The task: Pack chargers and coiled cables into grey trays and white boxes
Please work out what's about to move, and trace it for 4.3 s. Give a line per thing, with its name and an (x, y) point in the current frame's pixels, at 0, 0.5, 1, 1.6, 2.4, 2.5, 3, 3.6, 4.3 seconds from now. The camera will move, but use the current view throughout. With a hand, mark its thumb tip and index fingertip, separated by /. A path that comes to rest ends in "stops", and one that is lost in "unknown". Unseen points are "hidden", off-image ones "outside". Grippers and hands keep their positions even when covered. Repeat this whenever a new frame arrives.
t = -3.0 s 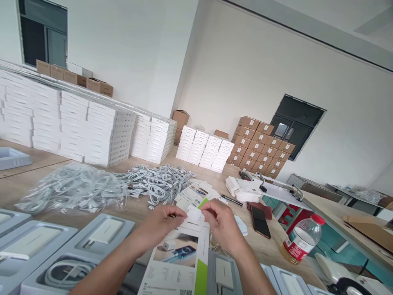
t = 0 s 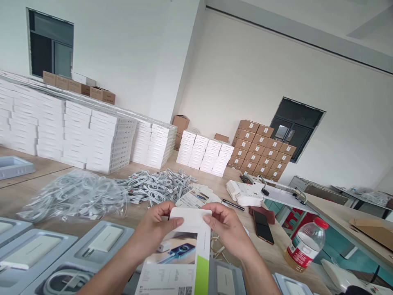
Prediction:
white and green printed charger box: (178, 258) (176, 246) (185, 247) (183, 229) (181, 244) (181, 248) (182, 253) (187, 256) (188, 255)
right hand: (204, 216)/(201, 212) (215, 202)/(216, 201) (209, 208)/(212, 223) (200, 212)/(192, 212) (212, 204)/(204, 209) (216, 201)/(208, 201) (210, 212)/(207, 211) (207, 216)/(204, 213) (204, 221)/(203, 226)

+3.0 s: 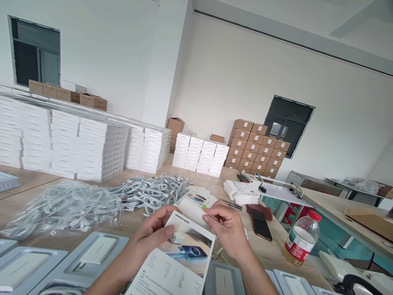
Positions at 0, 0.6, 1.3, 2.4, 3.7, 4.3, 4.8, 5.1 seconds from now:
white and green printed charger box: (177, 259) (182, 262) (182, 261) (183, 262) (183, 210) (181, 210) (189, 212) (188, 210)
small white paper card: hidden hidden hidden hidden (233, 229) (235, 226) (219, 216) (231, 230)
left hand: (175, 224)/(182, 210) (180, 232)/(185, 217) (181, 229)/(186, 213) (175, 234)/(180, 217) (156, 202)/(152, 200) (158, 204)/(155, 202) (165, 209)/(163, 206) (165, 213)/(165, 209)
right hand: (204, 215)/(202, 214) (201, 219)/(199, 217) (198, 225)/(197, 230) (196, 221)/(195, 234) (238, 228)/(235, 235) (236, 223)/(238, 230) (232, 220)/(226, 222) (226, 235)/(219, 217)

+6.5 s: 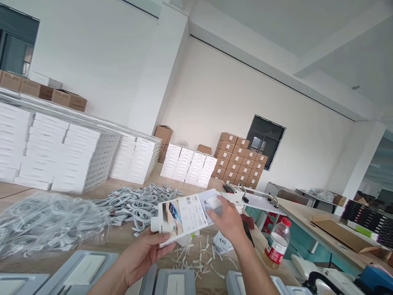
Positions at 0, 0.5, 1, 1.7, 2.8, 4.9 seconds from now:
white and green printed charger box: (183, 217) (180, 216) (181, 239) (169, 257) (175, 262) hidden
small white hang tab: (155, 224) (158, 246) (178, 286) hidden hidden hidden
left hand: (172, 234)/(168, 216) (157, 214)/(167, 209) (178, 229)/(165, 200) (169, 223)/(170, 213) (177, 229)/(176, 212) unknown
right hand: (210, 209)/(216, 196) (203, 204)/(212, 189) (201, 213)/(198, 200) (192, 220)/(190, 213) (188, 230)/(189, 230) unknown

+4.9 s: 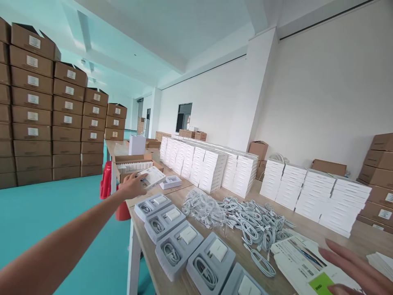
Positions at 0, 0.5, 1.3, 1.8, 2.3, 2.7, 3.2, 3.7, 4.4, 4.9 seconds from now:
white and green printed charger box: (304, 264) (304, 264) (304, 264) (302, 242) (281, 268) outside outside outside outside outside

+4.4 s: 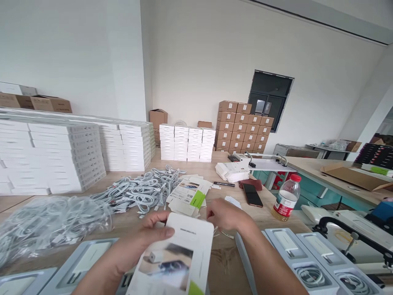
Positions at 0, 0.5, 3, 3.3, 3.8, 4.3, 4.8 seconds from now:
white and green printed charger box: (173, 261) (168, 258) (145, 271) (149, 276) (153, 276) stops
small white hang tab: hidden hidden hidden (205, 192) (172, 230) (172, 236) (172, 237)
left hand: (175, 232)/(181, 220) (175, 223)/(181, 215) (165, 234)/(171, 232) (172, 232)/(174, 239) (172, 226)/(157, 239) (170, 234)/(157, 242) (171, 234)/(157, 242)
right hand: (214, 223)/(212, 229) (232, 199)/(228, 201) unknown

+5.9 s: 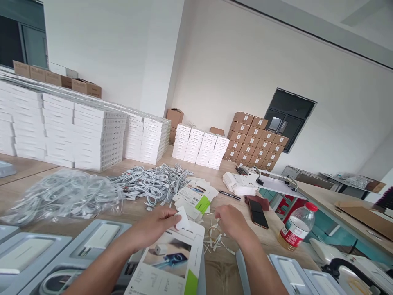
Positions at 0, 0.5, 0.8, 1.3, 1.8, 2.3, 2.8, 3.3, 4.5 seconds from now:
white and green printed charger box: (169, 261) (178, 254) (178, 248) (176, 248) (174, 248) (178, 252) (177, 252) (180, 251) (169, 234)
small white hang tab: (182, 219) (188, 212) (187, 212) hidden hidden hidden hidden hidden hidden
left hand: (183, 215)/(176, 229) (187, 211)/(180, 223) (183, 211)/(183, 200) (181, 210)/(180, 212) (181, 208)/(180, 212) (187, 214)/(184, 214) (188, 219)/(186, 213) (187, 214)/(183, 215) (157, 190)/(186, 206)
right hand: (224, 219)/(216, 221) (192, 211)/(190, 213) (199, 209)/(195, 213) (197, 211)/(192, 218) (197, 210)/(192, 219) (196, 219)/(194, 203) (197, 219)/(196, 204) (196, 217)/(197, 205) (210, 195)/(209, 192)

